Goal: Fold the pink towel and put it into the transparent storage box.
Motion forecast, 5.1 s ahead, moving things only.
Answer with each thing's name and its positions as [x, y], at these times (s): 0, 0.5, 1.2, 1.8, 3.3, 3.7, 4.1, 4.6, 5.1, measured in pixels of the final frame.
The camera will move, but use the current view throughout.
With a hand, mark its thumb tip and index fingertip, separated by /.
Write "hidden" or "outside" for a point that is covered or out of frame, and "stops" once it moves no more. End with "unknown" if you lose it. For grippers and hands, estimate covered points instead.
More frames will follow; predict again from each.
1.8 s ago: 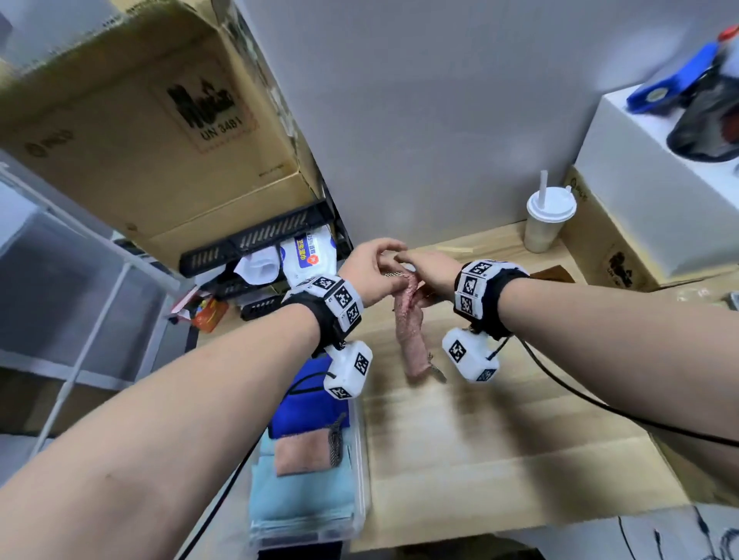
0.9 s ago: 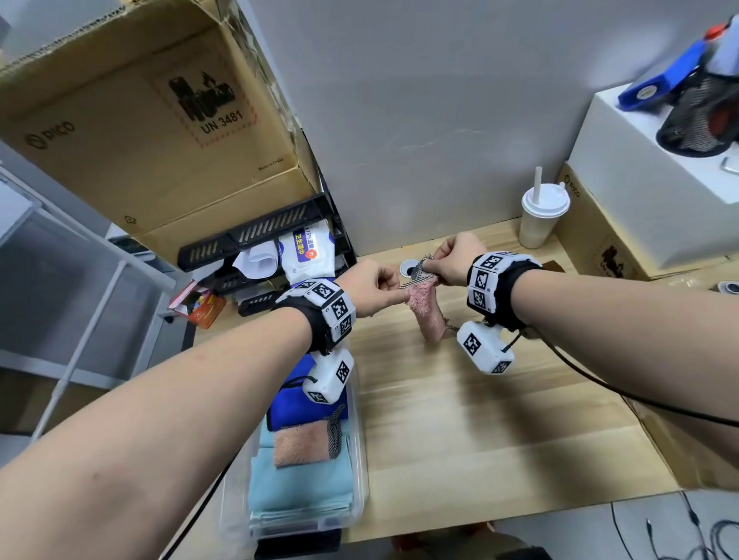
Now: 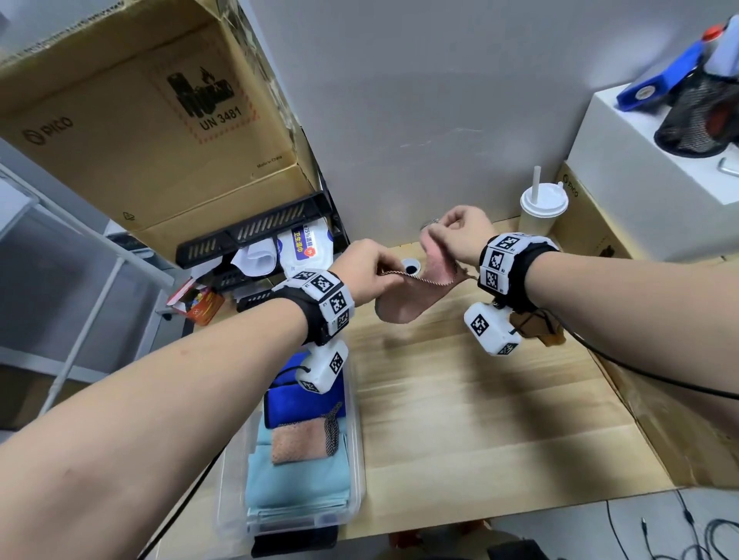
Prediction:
pink towel: [416, 289] [408, 305] [416, 287] [403, 297] [412, 264] [434, 364] [439, 382] [439, 387] [438, 370]
left hand: [401, 278]/[405, 279] [407, 273]/[390, 266] [372, 266]/[373, 257] [367, 254]/[376, 254] [378, 255]/[378, 251] [412, 391]/[406, 382] [406, 362]/[408, 365] [430, 395]/[432, 380] [442, 402]/[431, 376]
right hand: [429, 227]/[440, 230] [398, 263]/[397, 258] [415, 250]/[420, 249] [412, 272]/[406, 250] [444, 233]/[426, 240] [462, 369]/[457, 372] [458, 368]/[460, 370] [451, 397]/[445, 380] [449, 367]/[447, 361]

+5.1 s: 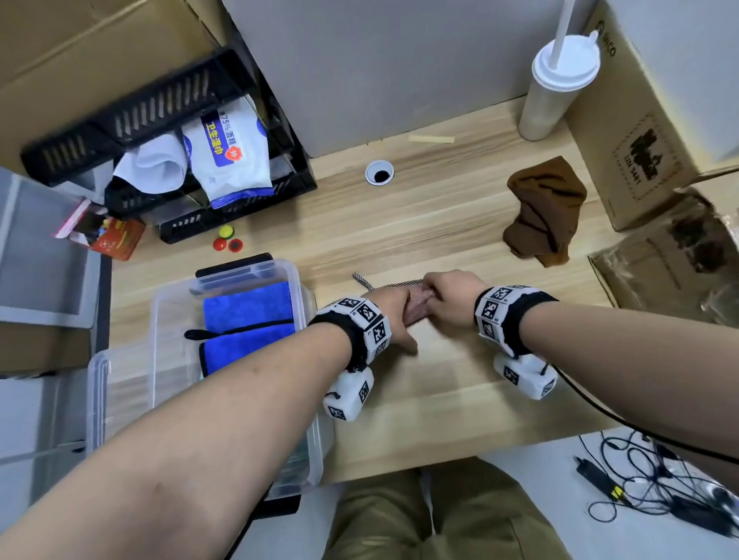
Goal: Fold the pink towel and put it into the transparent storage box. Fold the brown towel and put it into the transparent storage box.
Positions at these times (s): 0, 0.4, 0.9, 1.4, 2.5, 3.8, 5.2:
pink towel: [416, 303] [416, 301] [419, 306] [321, 249] [264, 431] [258, 431] [258, 431]
brown towel: [545, 210] [545, 210] [545, 210] [545, 210] [545, 210] [488, 225] [341, 232]
left hand: [421, 342]/[408, 311] [390, 291]/[387, 277] [391, 289]/[393, 282] [293, 237]/[292, 253] [205, 453]/[210, 416] [419, 280]/[411, 265] [308, 193]/[290, 184]
right hand: [429, 299]/[426, 291] [433, 292]/[429, 276] [429, 293]/[432, 285] [327, 242]/[317, 223] [259, 441]/[268, 403] [462, 266]/[466, 259] [400, 170]/[394, 159]

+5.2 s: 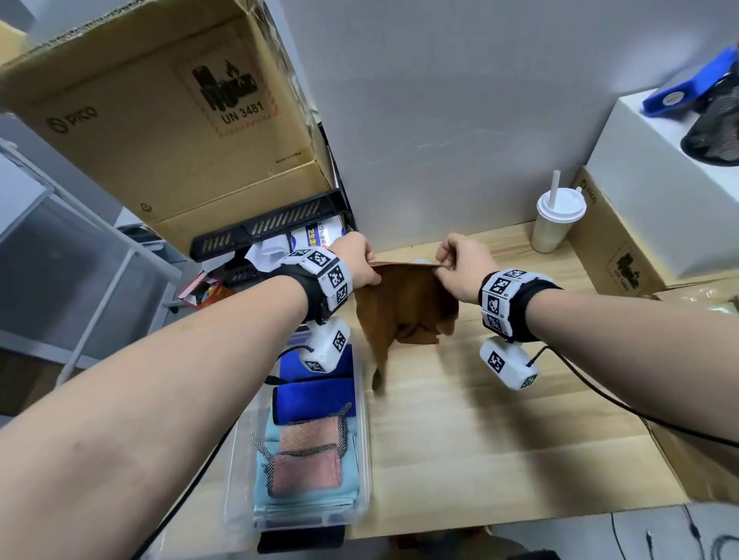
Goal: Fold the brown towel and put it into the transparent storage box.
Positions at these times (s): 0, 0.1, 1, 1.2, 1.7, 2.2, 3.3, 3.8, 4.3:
brown towel: [402, 306] [406, 302] [413, 300] [416, 314] [422, 321] [420, 313] [404, 298] [406, 266] [415, 264]
left hand: [380, 279]/[369, 273] [392, 272]/[376, 265] [396, 259]/[385, 261] [408, 250]/[408, 262] [405, 255]/[407, 270] [393, 317]/[380, 304] [362, 251]/[364, 237] [354, 216]/[361, 213] [356, 214]/[366, 216]
right hand: [443, 269]/[439, 262] [451, 270]/[438, 263] [427, 265]/[435, 273] [412, 251]/[411, 259] [400, 279]/[412, 262] [404, 275]/[409, 268] [424, 268]/[432, 263] [429, 227]/[441, 226] [435, 203]/[433, 202]

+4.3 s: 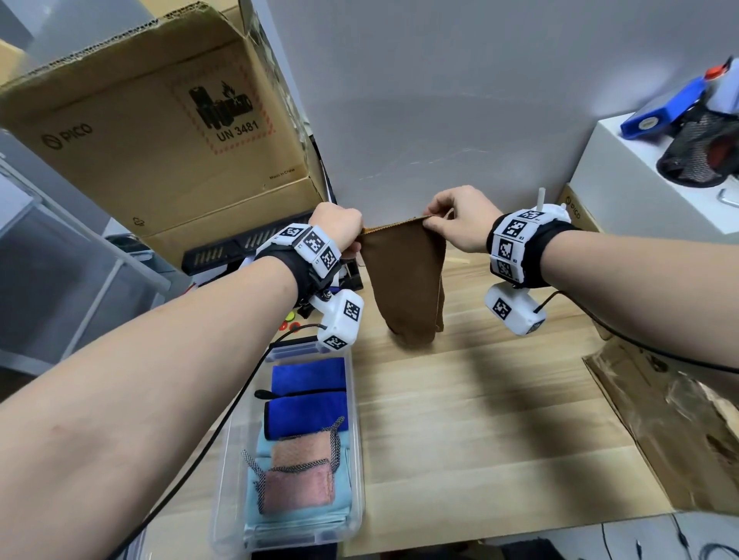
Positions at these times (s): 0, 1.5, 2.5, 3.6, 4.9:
brown towel: [406, 279] [427, 368] [449, 411] [445, 402] [446, 393]
left hand: [349, 230]/[358, 232] [399, 388]/[412, 406] [395, 351]/[387, 354] [400, 340]/[405, 342] [401, 331]/[409, 328]
right hand: [426, 220]/[424, 219] [460, 382]/[458, 379] [429, 341]/[419, 329] [438, 341]/[435, 340] [447, 323]/[437, 322]

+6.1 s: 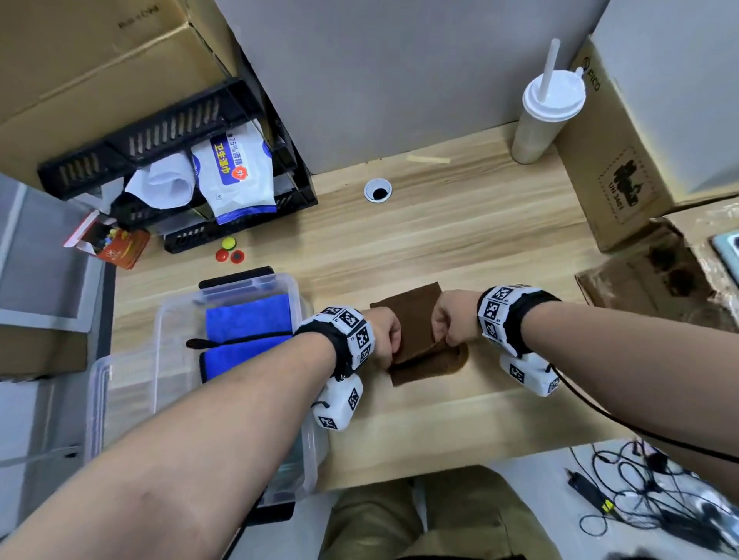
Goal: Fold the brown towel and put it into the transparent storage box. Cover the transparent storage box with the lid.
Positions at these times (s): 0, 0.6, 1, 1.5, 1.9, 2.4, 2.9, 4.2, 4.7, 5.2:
brown towel: [418, 333] [423, 340] [416, 318] [416, 330] [412, 325] [249, 269] [233, 326] hidden [239, 334] [239, 334]
transparent box lid: [122, 395] [122, 395] [122, 395] [122, 395] [122, 395] [122, 395] [122, 395] [122, 395] [151, 442] [75, 464]
left hand: [389, 366]/[395, 355] [385, 322]/[384, 297] [376, 298]/[382, 291] [391, 322]/[388, 307] [389, 327]/[385, 322] [230, 265]/[207, 264] [227, 330]/[204, 328] [49, 456]/[31, 476] [101, 510]/[112, 513] [6, 556]/[26, 552]
right hand: [451, 341]/[438, 345] [436, 307]/[422, 285] [436, 288]/[432, 283] [428, 319]/[429, 297] [425, 320]/[432, 316] [276, 265]/[288, 264] [261, 314]/[266, 301] [95, 353]/[112, 338] [127, 378]/[149, 356] [40, 386]/[79, 357]

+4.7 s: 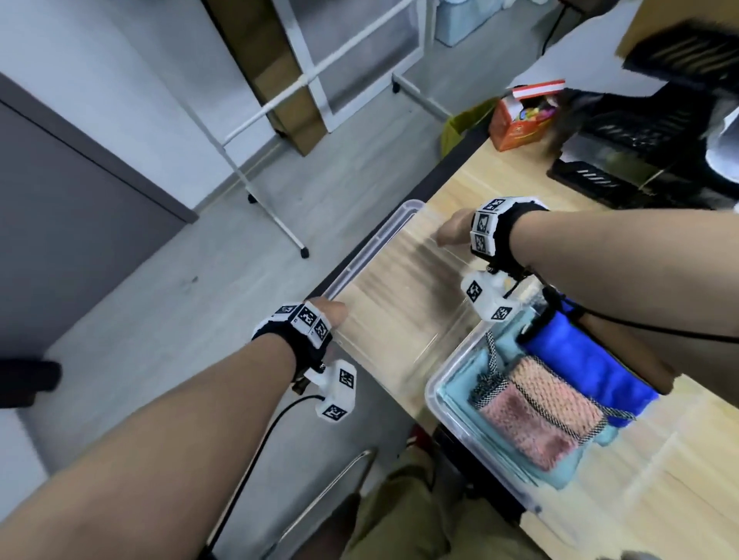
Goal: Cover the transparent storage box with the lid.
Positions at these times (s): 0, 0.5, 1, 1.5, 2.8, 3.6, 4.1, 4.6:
pink towel: [527, 428] [527, 428] [527, 428] [527, 428] [617, 376] [681, 399] stops
brown towel: [629, 352] [629, 352] [629, 352] [629, 352] outside outside stops
transparent box lid: [402, 303] [374, 273] [496, 277] [557, 371] [706, 402] outside outside outside
transparent storage box: [560, 398] [560, 398] [560, 398] [560, 398] [697, 416] outside stops
left hand: [340, 312]/[332, 315] [297, 287]/[296, 291] [384, 296]/[385, 313] [436, 385]/[424, 402] [608, 304]/[607, 287] [682, 350]/[611, 324] [737, 409]/[633, 340] [712, 395]/[621, 302]
right hand: [437, 241]/[453, 237] [420, 197]/[443, 196] [563, 174]/[580, 160] [629, 275]/[634, 277] outside outside outside outside

